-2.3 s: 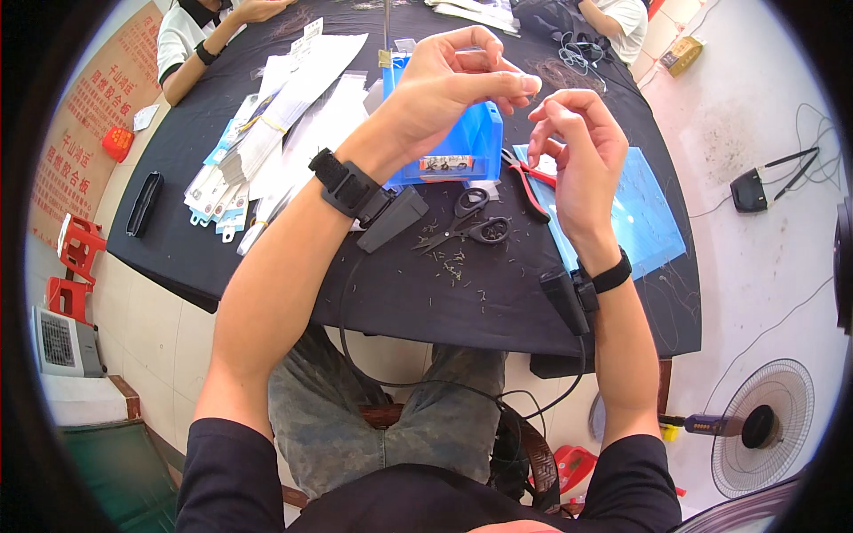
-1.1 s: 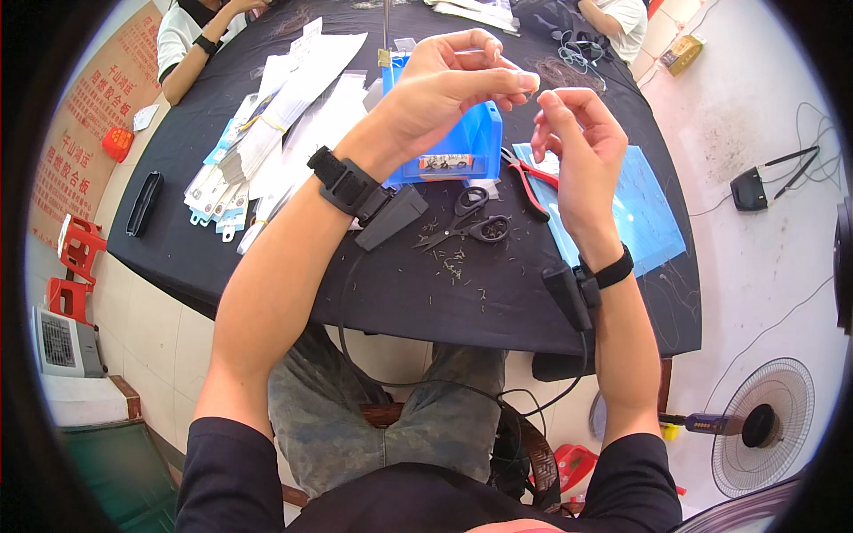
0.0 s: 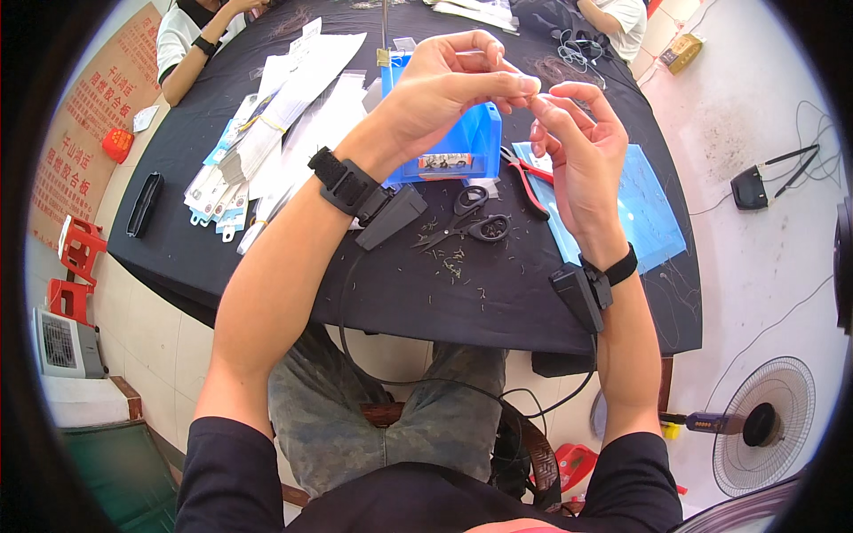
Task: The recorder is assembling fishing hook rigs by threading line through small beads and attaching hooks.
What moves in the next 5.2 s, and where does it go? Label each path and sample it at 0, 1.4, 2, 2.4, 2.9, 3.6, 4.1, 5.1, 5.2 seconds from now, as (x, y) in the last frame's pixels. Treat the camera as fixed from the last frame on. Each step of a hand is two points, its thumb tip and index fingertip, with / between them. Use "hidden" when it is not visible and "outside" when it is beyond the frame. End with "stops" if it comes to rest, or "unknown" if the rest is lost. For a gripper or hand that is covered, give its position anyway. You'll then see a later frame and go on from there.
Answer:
red-handled pliers: (525, 173) (525, 173) (525, 173) (525, 173) (525, 173) (525, 173) (524, 176) (539, 160) (550, 156)
fishing hook rig with thin line: (536, 93) (522, 75) (530, 94) (528, 92) (525, 94) (523, 86) (513, 79) (502, 68) (501, 65)
left hand: (519, 86)/(502, 72) (501, 58)/(483, 55) (517, 79)/(496, 72) (515, 77)/(484, 71) (515, 79)/(488, 75) (511, 74)/(484, 71) (503, 63)/(475, 63) (487, 52)/(464, 55) (485, 53)/(463, 55)
right hand: (540, 105)/(546, 89) (540, 97)/(530, 83) (533, 103)/(520, 101) (533, 107)/(523, 107) (535, 106)/(520, 102) (537, 118)/(531, 122) (514, 198)/(513, 184) (533, 169)/(549, 167) (539, 156)/(551, 162)

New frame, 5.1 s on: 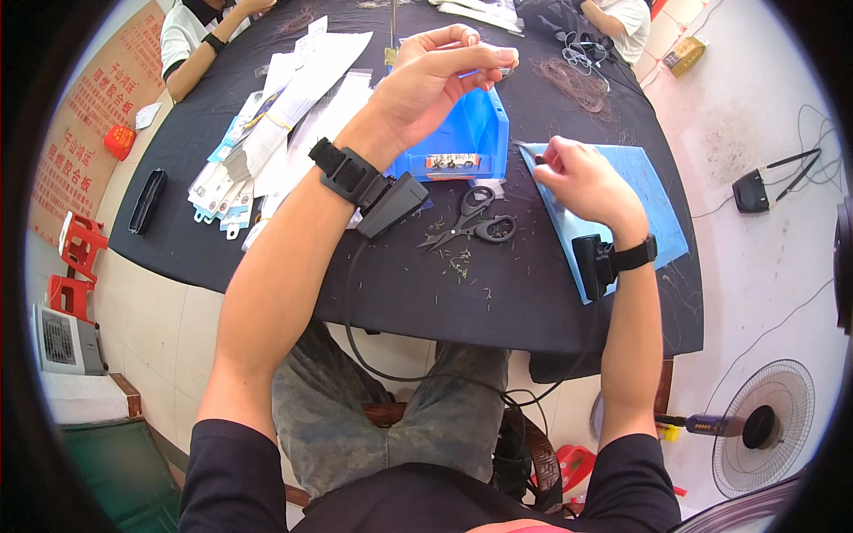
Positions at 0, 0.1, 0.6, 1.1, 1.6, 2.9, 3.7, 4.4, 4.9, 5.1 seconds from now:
red-handled pliers: (545, 161) (556, 157) (527, 122) (526, 126) (528, 128) (527, 128) (529, 133) (545, 127) (535, 144) (525, 162)
fishing hook rig with thin line: (510, 69) (510, 67) (521, 55) (532, 66) (534, 69) hidden (534, 70) (529, 58) (524, 54) (523, 53)
left hand: (496, 54)/(473, 56) (494, 54)/(472, 56) (498, 46)/(486, 47) (512, 56)/(495, 53) (516, 57)/(495, 55) unknown
right hand: (538, 171)/(554, 169) (545, 158)/(556, 163) (536, 105)/(511, 125) (528, 111)/(510, 132) (527, 111)/(511, 136) (532, 113)/(513, 134) (529, 114)/(513, 142) (544, 112)/(527, 136) (522, 144)/(537, 140) (514, 163)/(536, 149)

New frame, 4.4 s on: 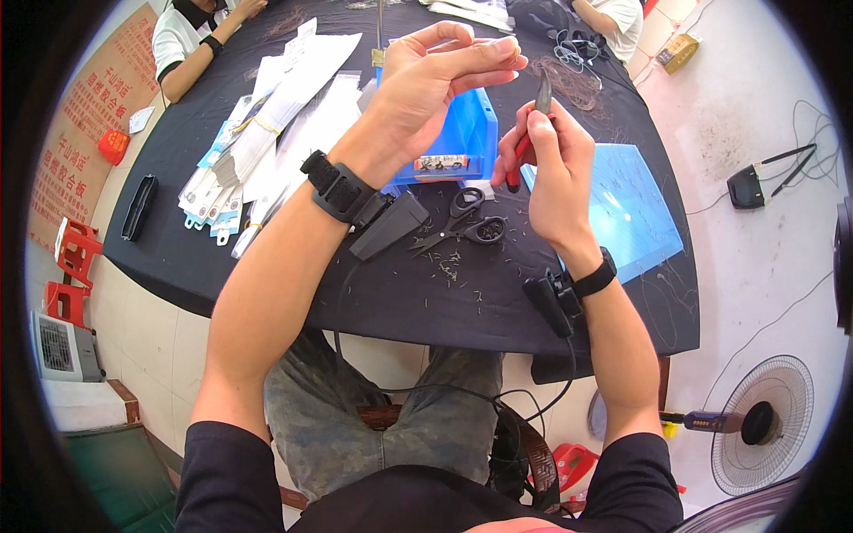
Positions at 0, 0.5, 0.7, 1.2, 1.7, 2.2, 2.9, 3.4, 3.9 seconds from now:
red-handled pliers: (533, 127) (525, 143) (515, 162) (518, 176) stops
fishing hook rig with thin line: (517, 56) (512, 52) (511, 51) (520, 64) (536, 86) (540, 89) (538, 89) (516, 79) outside
left hand: (494, 49)/(490, 48) (492, 47)/(483, 43) (491, 48)/(479, 42) (499, 53)/(490, 46) (516, 76)/(502, 70) (520, 84)/(511, 76) (519, 82)/(511, 77) (487, 36)/(495, 47) (467, 6)/(459, 0)
right hand: (533, 111)/(516, 135) (512, 143)/(528, 139) (504, 163)/(526, 148) (526, 110)/(526, 107) (546, 95)/(527, 86) (544, 100)/(531, 93) (541, 101)/(527, 95) (562, 101)/(552, 94) outside

